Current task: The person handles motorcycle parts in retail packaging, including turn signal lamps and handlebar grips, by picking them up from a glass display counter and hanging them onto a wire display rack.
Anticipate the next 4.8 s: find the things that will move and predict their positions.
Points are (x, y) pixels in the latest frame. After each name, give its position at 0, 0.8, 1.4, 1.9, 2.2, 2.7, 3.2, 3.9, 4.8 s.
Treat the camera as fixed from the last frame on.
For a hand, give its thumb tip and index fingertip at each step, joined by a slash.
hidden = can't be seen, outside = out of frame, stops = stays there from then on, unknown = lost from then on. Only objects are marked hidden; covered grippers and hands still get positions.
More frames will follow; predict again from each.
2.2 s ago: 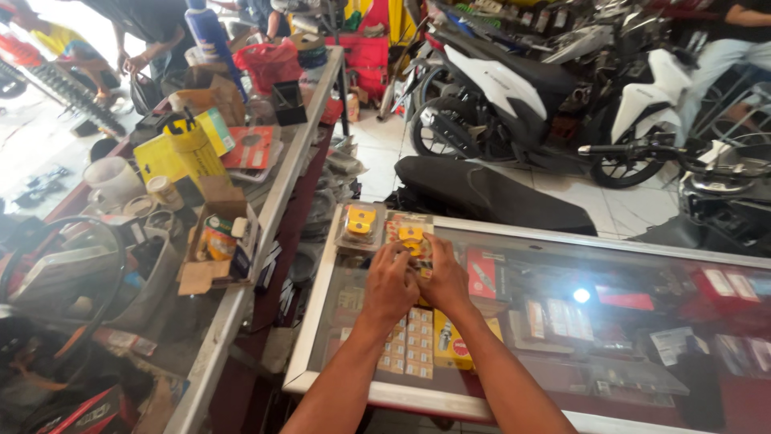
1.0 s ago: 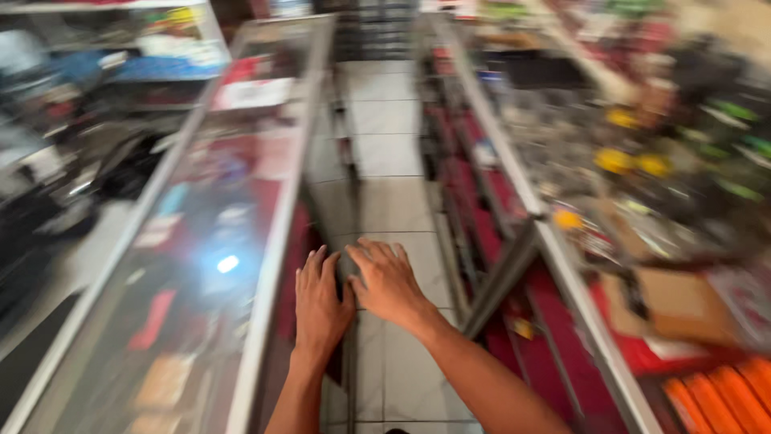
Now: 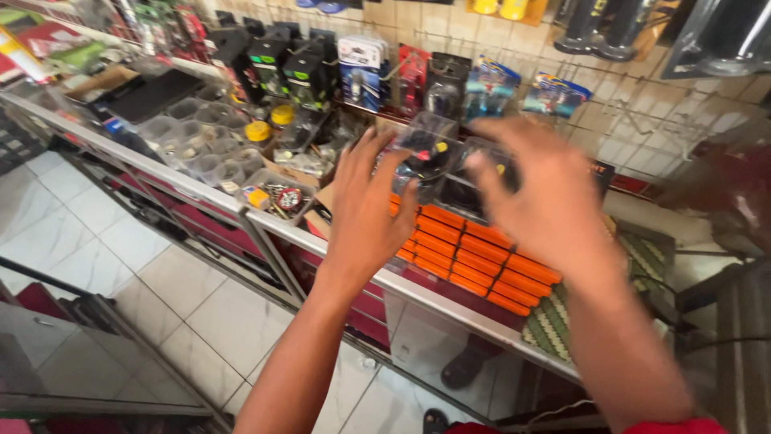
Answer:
yellow part packet with teal striped header: (546, 102) (533, 133) (546, 146) (538, 156) (524, 154) (521, 150) (532, 119) (380, 205) outside
left hand: (412, 185)/(406, 152) (501, 137)/(511, 109) (504, 143)/(519, 110) (542, 121)/(521, 102) (537, 119)/(530, 103) (535, 112)/(522, 115) (510, 109)/(510, 88) (344, 205)/(340, 191) outside
right hand: (474, 160)/(480, 125) (552, 131)/(558, 100) (542, 134)/(542, 116) (541, 127)/(547, 115) (541, 123)/(534, 115) (528, 107)/(528, 106) (554, 77)/(553, 66) (349, 222)/(365, 177) outside

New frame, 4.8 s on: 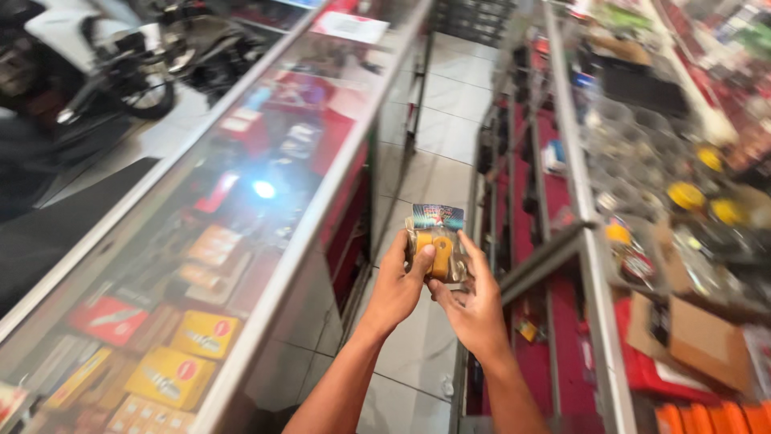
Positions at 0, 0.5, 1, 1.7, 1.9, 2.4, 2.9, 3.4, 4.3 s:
yellow part packet with teal striped header: (436, 244) (278, 208) (142, 217) (19, 308) (13, 318) outside outside outside (41, 321)
left hand: (431, 248)/(429, 245) (302, 237)/(249, 191) (171, 252)/(124, 211) (62, 345)/outside (48, 360)/outside (34, 373)/outside (37, 374)/outside (51, 353)/outside (333, 196)/(320, 164)
right hand: (433, 283)/(460, 231) (306, 239)/(309, 195) (178, 244)/(156, 204) (72, 320)/(28, 293) (70, 329)/(35, 304) (31, 346)/(4, 303) (31, 357)/outside (56, 332)/(17, 303) (337, 189)/(334, 159)

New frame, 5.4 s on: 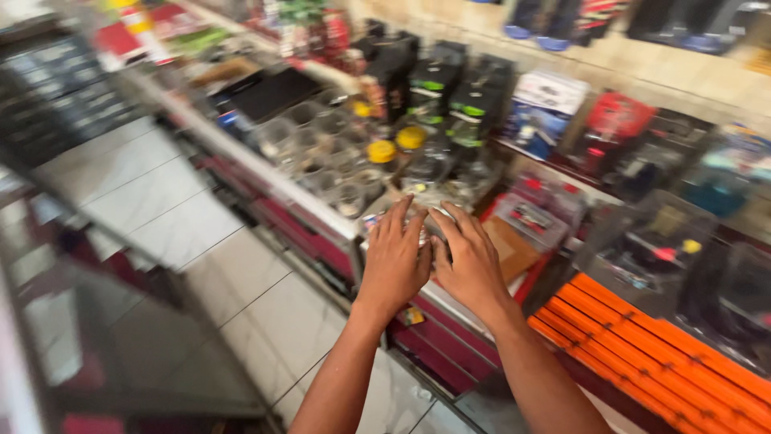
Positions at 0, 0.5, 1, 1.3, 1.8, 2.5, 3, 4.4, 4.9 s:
left hand: (428, 245)/(424, 207) (539, 230)/(552, 192) outside outside outside outside outside outside outside
right hand: (436, 240)/(434, 208) (572, 235)/(574, 202) outside outside outside outside outside outside outside

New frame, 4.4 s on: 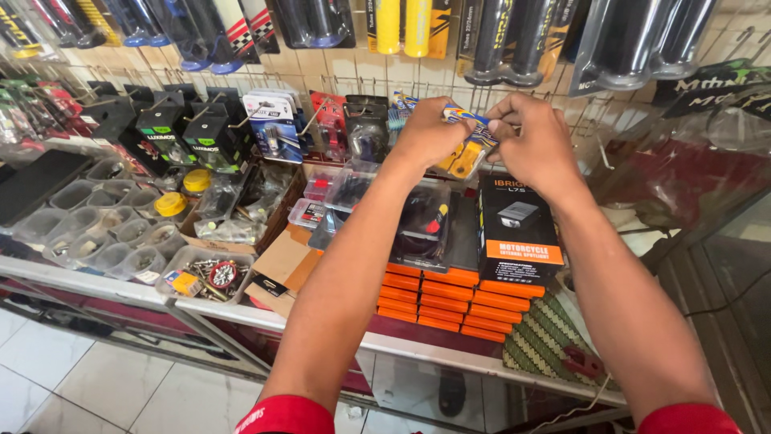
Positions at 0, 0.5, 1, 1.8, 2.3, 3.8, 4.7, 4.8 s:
yellow part packet with blue SPEED header: (466, 146) (466, 152) (462, 157) (469, 157) (474, 147) outside hidden hidden
left hand: (471, 122)/(467, 124) (470, 128)/(469, 131) (469, 130)/(470, 133) (478, 112)/(470, 137) (486, 110)/(469, 123) outside unknown
right hand: (493, 123)/(489, 120) (491, 127)/(486, 125) (490, 132)/(484, 130) (499, 131)/(495, 127) (501, 117)/(497, 115) outside unknown

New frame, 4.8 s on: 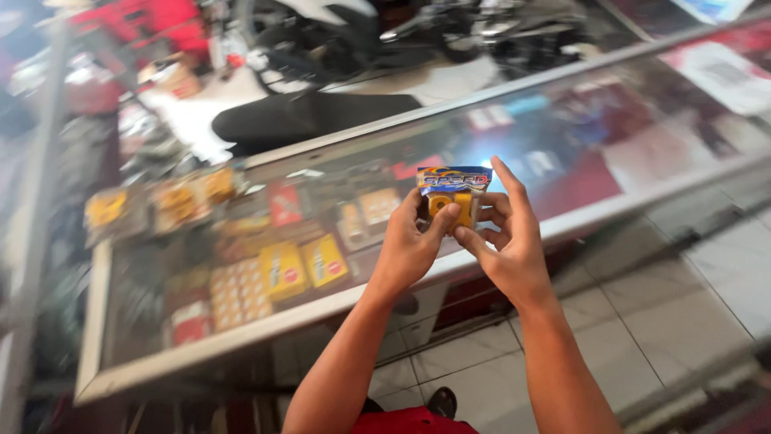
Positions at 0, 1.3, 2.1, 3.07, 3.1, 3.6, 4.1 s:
yellow part packet with blue SPEED header: (453, 198) (224, 159) (224, 161) (225, 178) stops
left hand: (454, 204)/(449, 192) (233, 184)/(205, 152) (230, 186)/(206, 157) (276, 210)/(263, 172) (279, 213)/(267, 174) (386, 282)/(396, 243) outside/(590, 411)
right hand: (455, 232)/(491, 160) (238, 178)/(242, 148) (235, 183)/(231, 142) (289, 207)/(290, 174) (291, 211)/(293, 177) (390, 288)/(404, 253) outside/(603, 433)

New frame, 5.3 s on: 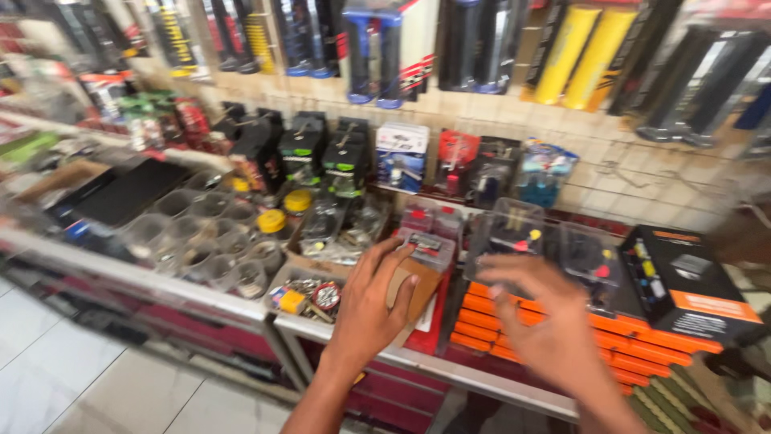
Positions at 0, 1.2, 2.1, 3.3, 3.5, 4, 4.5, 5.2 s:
blue hooks packet with star header: (542, 172) (544, 165) (542, 162) (553, 154) (555, 154) (561, 132) (576, 124) (543, 196)
left hand: (413, 280)/(409, 246) (566, 120)/(556, 139) (565, 117)/(546, 139) (564, 107)/(556, 124) (564, 106)/(557, 125) (548, 75)/(557, 108) (570, 150)/(562, 126) (542, 225)/(529, 197)
right hand: (493, 286)/(487, 273) (568, 186)/(555, 153) (563, 150)/(560, 151) (571, 126)/(566, 131) (574, 128)/(569, 128) (591, 103)/(583, 102) (586, 125)/(598, 98) (558, 221)/(569, 160)

